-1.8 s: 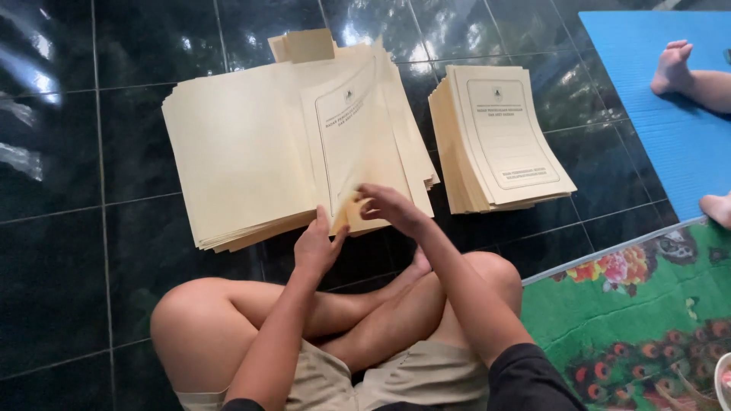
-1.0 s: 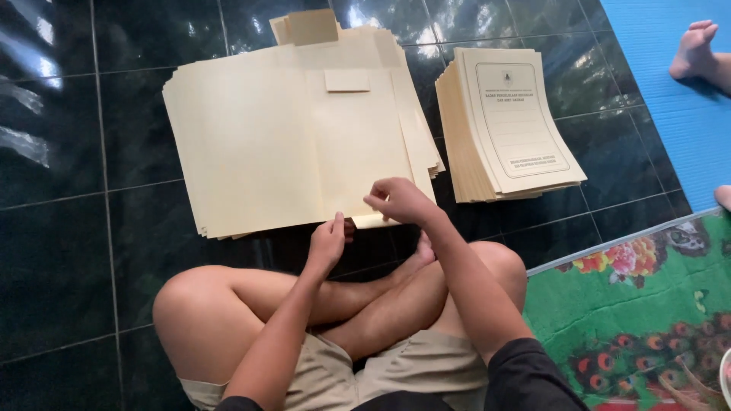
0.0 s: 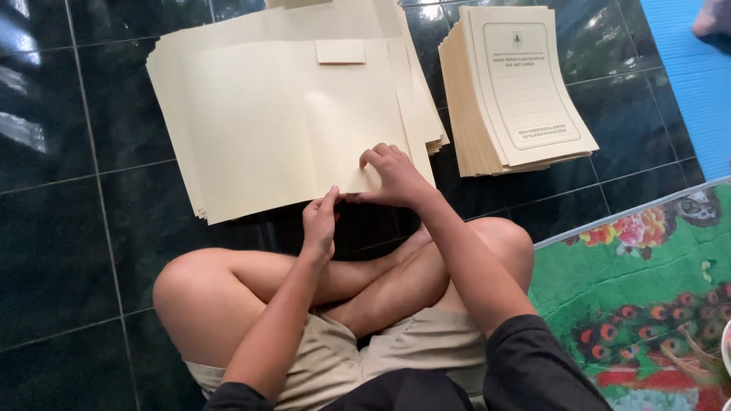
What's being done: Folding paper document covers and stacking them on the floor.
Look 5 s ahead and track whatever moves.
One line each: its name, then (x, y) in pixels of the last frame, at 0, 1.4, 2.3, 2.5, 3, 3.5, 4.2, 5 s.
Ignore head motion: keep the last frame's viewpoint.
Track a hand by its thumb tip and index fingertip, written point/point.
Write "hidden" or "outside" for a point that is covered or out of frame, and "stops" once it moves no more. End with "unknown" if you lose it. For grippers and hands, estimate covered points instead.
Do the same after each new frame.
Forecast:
cream paper document cover: (302, 114) (296, 136) (310, 140) (312, 128) (308, 123) stops
left hand: (339, 185)/(341, 199) (388, 209)/(398, 184) (392, 242)/(406, 224) (384, 231)/(401, 215) (395, 208)/(401, 180) (364, 204)/(347, 177) (360, 181)/(348, 170) (356, 180)/(348, 167)
right hand: (357, 201)/(364, 166) (428, 149)/(418, 142) (442, 102)/(441, 93) (444, 96)/(446, 83) (443, 112)/(441, 102) (372, 148)/(372, 130) (336, 90)/(353, 68) (324, 83)/(361, 66)

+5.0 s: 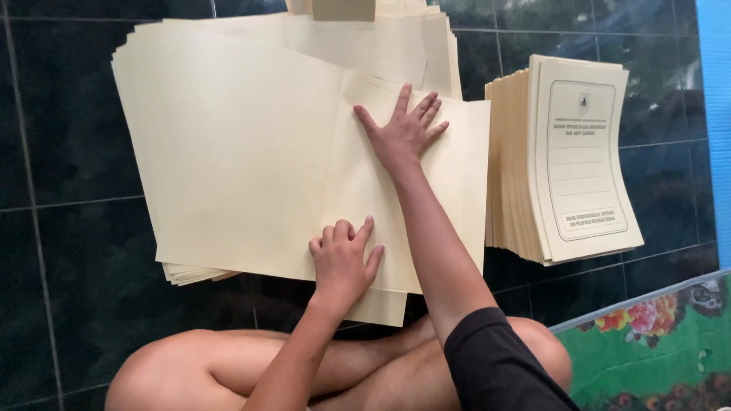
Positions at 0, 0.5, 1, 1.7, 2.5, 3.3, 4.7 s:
cream paper document cover: (328, 169) (326, 142) (331, 121) (313, 111) (287, 116) (265, 113) (265, 113)
cream paper document cover: (584, 158) (584, 158) (584, 158) (584, 158) (584, 158) (574, 168) (391, 158)
left hand: (380, 247)/(370, 224) (377, 247)/(369, 216) (329, 290)/(360, 249) (366, 267)/(366, 241) (380, 259)/(373, 246) (561, 280)/(571, 259) (362, 291)/(347, 262)
right hand: (359, 105)/(407, 87) (366, 175)/(389, 144) (392, 304)/(389, 229) (441, 237)/(432, 227) (471, 263)/(443, 214) (651, 236)/(637, 228) (426, 237)/(464, 215)

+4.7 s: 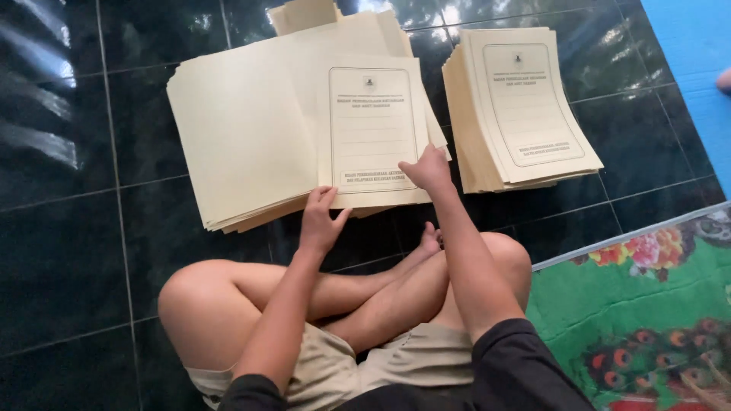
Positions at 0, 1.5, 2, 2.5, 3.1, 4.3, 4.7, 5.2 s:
cream paper document cover: (371, 131) (313, 137) (304, 129) (300, 128) (301, 134) (296, 140) (309, 152) (304, 149)
left hand: (352, 211)/(338, 191) (290, 184)/(311, 202) (318, 190)/(334, 199) (328, 191)/(334, 201) (329, 207)/(315, 240) (381, 226)/(395, 210) (384, 257)/(402, 241) (370, 217)/(369, 191)
right hand: (396, 166)/(427, 151) (348, 177)/(360, 173) (357, 223)/(356, 185) (336, 198)/(349, 173) (395, 178)/(418, 156) (419, 135)/(408, 128) (437, 112)/(440, 111) (379, 152)/(380, 139)

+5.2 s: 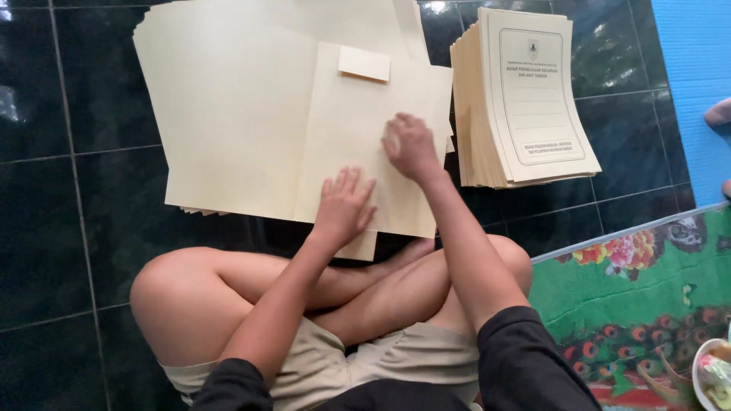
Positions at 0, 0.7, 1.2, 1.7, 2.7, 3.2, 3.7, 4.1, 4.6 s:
cream paper document cover: (306, 130) (319, 144) (321, 153) (311, 161) (295, 128) (302, 114) (303, 115) (279, 103) (270, 104)
left hand: (374, 210)/(374, 181) (366, 200)/(358, 175) (345, 182)/(333, 151) (344, 180)/(334, 152) (329, 196)/(340, 177) (311, 216)/(316, 189) (328, 195)/(332, 169) (328, 177)/(333, 156) (350, 181)/(341, 169)
right hand: (386, 139)/(389, 125) (357, 96)/(369, 64) (351, 96)/(362, 62) (336, 98)/(342, 65) (379, 151)/(402, 131) (402, 198)/(435, 160) (435, 180)/(465, 140) (432, 128)/(453, 117) (417, 154)/(429, 141)

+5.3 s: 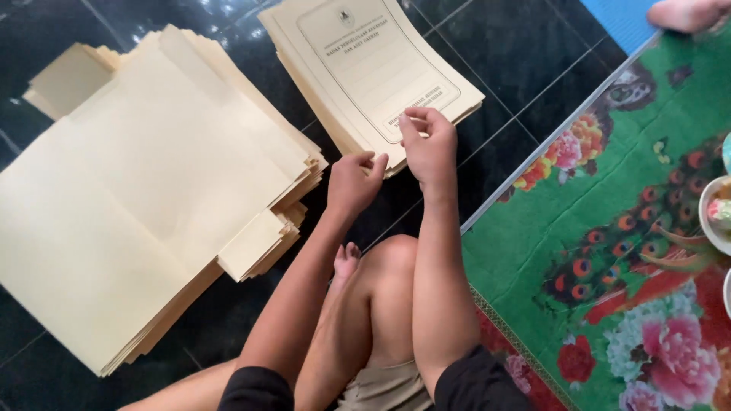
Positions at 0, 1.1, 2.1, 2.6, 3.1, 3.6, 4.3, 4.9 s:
cream paper document cover: (373, 71) (252, 119) (193, 179) (169, 195) (133, 217) (126, 224) (116, 224) (107, 228)
left hand: (387, 159)/(375, 159) (250, 247)/(231, 221) (219, 301)/(151, 284) (224, 304)/(159, 289) (153, 296)/(194, 288) (138, 306)/(183, 296) (185, 287)/(206, 283) (147, 311)/(175, 305)
right hand: (403, 118)/(406, 112) (284, 159)/(309, 121) (255, 224)/(288, 190) (182, 293)/(169, 279) (225, 284)/(202, 245) (212, 295)/(182, 262) (190, 332)/(185, 290) (191, 299)/(174, 282)

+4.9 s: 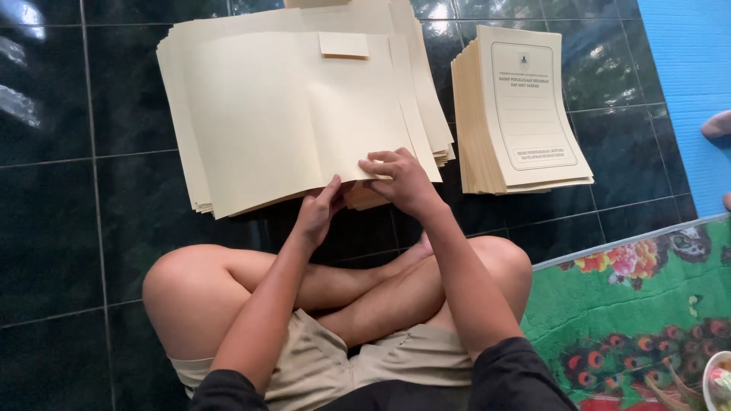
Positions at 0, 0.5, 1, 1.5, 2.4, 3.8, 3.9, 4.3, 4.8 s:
cream paper document cover: (310, 114) (301, 110) (311, 123) (306, 128) (311, 133) (311, 123) (312, 121) (311, 130) (312, 136)
left hand: (339, 174)/(349, 183) (320, 169)/(335, 183) (333, 196)/(318, 215) (349, 207)/(334, 180) (368, 220)/(358, 185) (379, 188)/(389, 164) (372, 189)/(393, 168) (389, 205)/(406, 190) (394, 212)/(410, 198)
right hand: (363, 185)/(360, 168) (403, 164)/(420, 143) (415, 178)/(432, 154) (411, 190)/(427, 159) (411, 183)/(430, 162) (404, 168)/(402, 158) (418, 159)/(413, 156) (440, 134)/(431, 134) (430, 127)/(427, 123)

